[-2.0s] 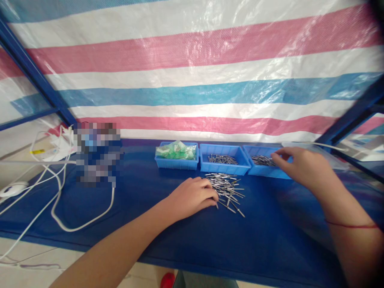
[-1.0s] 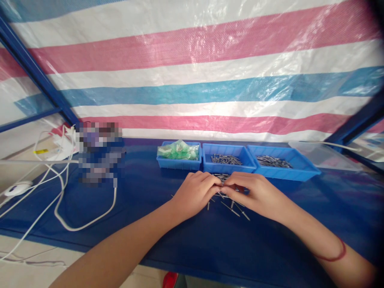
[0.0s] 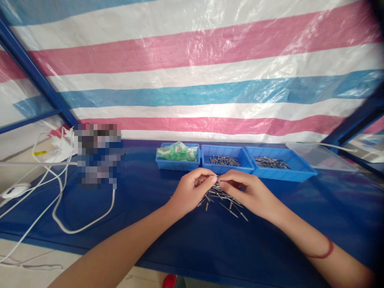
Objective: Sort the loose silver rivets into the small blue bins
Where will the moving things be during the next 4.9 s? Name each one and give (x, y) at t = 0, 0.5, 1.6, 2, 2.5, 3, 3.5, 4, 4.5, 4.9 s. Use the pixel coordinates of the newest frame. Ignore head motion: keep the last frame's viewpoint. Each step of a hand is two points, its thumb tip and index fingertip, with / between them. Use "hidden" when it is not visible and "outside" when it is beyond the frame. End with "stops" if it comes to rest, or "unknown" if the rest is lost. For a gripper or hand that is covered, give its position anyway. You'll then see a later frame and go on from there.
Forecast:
silver rivet: (218, 179) (266, 157) hidden hidden hidden hidden hidden hidden hidden hidden
silver rivet: hidden (207, 203) (210, 200) (214, 186) (218, 179) (229, 167) hidden hidden hidden hidden
silver rivet: hidden hidden hidden hidden (174, 197) (179, 200) (184, 203) (212, 189) (218, 179) (219, 176)
left hand: (216, 180)/(217, 179) (210, 202)/(197, 196) (209, 199)/(203, 199) (212, 188)/(210, 192) (219, 187)/(219, 187) (215, 183)/(213, 178) (182, 204)/(187, 194) (205, 189)/(210, 195) (215, 177)/(214, 178) (214, 178)/(215, 176)
right hand: (222, 185)/(217, 187) (268, 157)/(275, 162) (215, 200)/(217, 198) (218, 188)/(216, 190) (222, 182)/(221, 185) (237, 171)/(235, 175) (261, 157)/(260, 162) (217, 193)/(216, 195) (222, 184)/(222, 193) (222, 183)/(221, 186)

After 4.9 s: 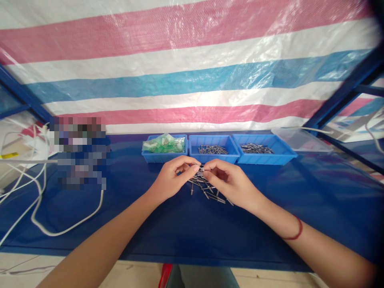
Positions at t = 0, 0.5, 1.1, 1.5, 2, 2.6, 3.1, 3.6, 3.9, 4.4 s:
silver rivet: (202, 167) (228, 145) hidden hidden hidden hidden hidden hidden hidden hidden
silver rivet: hidden hidden hidden (196, 172) (202, 171) (202, 166) (253, 140) hidden hidden hidden
left hand: (198, 169)/(199, 167) (200, 178)/(200, 167) (196, 179)/(199, 171) (195, 175)/(196, 174) (203, 178)/(201, 177) (198, 171)/(197, 171) (199, 183)/(190, 181) (195, 174)/(196, 177) (203, 180)/(201, 183) (199, 173)/(200, 174)
right hand: (205, 174)/(205, 177) (237, 147)/(236, 149) (226, 156)/(227, 162) (211, 173)/(211, 178) (203, 173)/(204, 174) (209, 169)/(208, 171) (259, 139)/(260, 139) (210, 171)/(210, 172) (205, 172)/(205, 176) (209, 172)/(203, 172)

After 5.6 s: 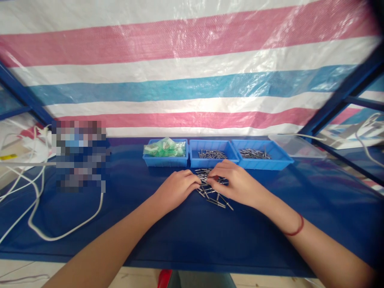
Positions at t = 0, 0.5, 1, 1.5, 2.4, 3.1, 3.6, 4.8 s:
silver rivet: hidden hidden hidden hidden (200, 186) (203, 178) (206, 169) hidden
left hand: (200, 184)/(201, 185) (200, 185)/(200, 181) (206, 185)/(201, 190) (206, 185)/(202, 189) (199, 187)/(199, 186) (203, 180)/(203, 180) (202, 177)/(202, 176) (200, 196)/(200, 195)
right hand: (210, 181)/(210, 184) (210, 182)/(210, 186) (204, 180)/(204, 182) (207, 176)/(205, 179) (241, 150)/(241, 152) (209, 183)/(207, 188) (209, 174)/(210, 176) (248, 147)/(246, 145)

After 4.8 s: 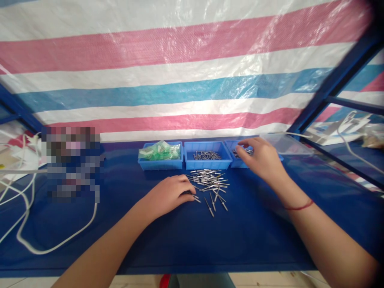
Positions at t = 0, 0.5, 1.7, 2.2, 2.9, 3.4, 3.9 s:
silver rivet: (196, 198) (198, 185) (210, 165) hidden hidden hidden hidden
silver rivet: hidden hidden hidden (195, 189) (198, 178) (200, 171) hidden
left hand: (196, 198)/(196, 197) (195, 186)/(198, 188) (199, 186)/(199, 175) (192, 188)/(190, 192) (196, 178)/(195, 178) (195, 179)/(196, 175) (187, 182)/(191, 180)
right hand: (240, 148)/(238, 146) (202, 189)/(201, 191) (216, 165)/(215, 169) (232, 152)/(229, 153) (202, 182)/(199, 185) (206, 173)/(207, 180) (237, 150)/(238, 148)

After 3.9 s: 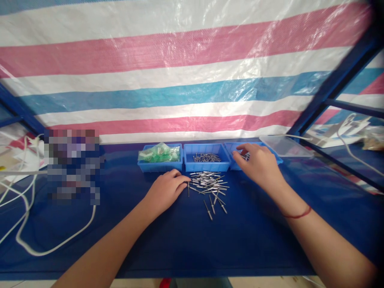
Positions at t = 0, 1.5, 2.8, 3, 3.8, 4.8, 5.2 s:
silver rivet: (188, 189) (216, 155) hidden hidden hidden hidden hidden
silver rivet: hidden hidden hidden hidden (197, 188) (198, 179) (196, 179)
left hand: (186, 184)/(191, 182) (193, 182)/(194, 176) (195, 179)/(194, 180) (194, 178)/(195, 178) (194, 187)/(195, 190) (198, 179)/(196, 176) (194, 176)/(195, 178)
right hand: (236, 153)/(237, 150) (225, 160)/(222, 162) (198, 187)/(199, 189) (201, 182)/(201, 184) (238, 151)/(236, 149) (203, 187)/(202, 191) (199, 184)/(196, 186)

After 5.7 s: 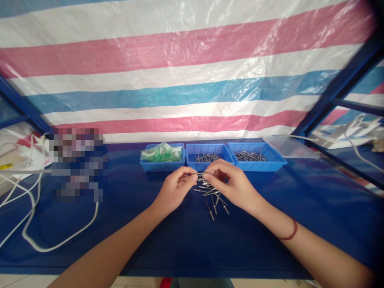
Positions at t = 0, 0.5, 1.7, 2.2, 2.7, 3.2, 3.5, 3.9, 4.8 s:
silver rivet: hidden (202, 190) (200, 179) (233, 146) hidden hidden hidden hidden hidden
silver rivet: hidden hidden hidden hidden (196, 175) (200, 173) (199, 173) (206, 163) hidden
left hand: (198, 178)/(197, 177) (201, 193)/(201, 192) (200, 184)/(198, 187) (203, 192)/(204, 189) (195, 179)/(196, 181) (197, 177)/(198, 178) (198, 178)/(198, 179) (203, 184)/(202, 181) (204, 191)/(200, 194)
right hand: (206, 177)/(207, 180) (254, 143)/(254, 143) (203, 180)/(204, 182) (240, 151)/(239, 153) (219, 166)/(220, 172) (206, 174)/(206, 175) (207, 174)/(204, 176) (216, 166)/(214, 171) (210, 180)/(207, 183)

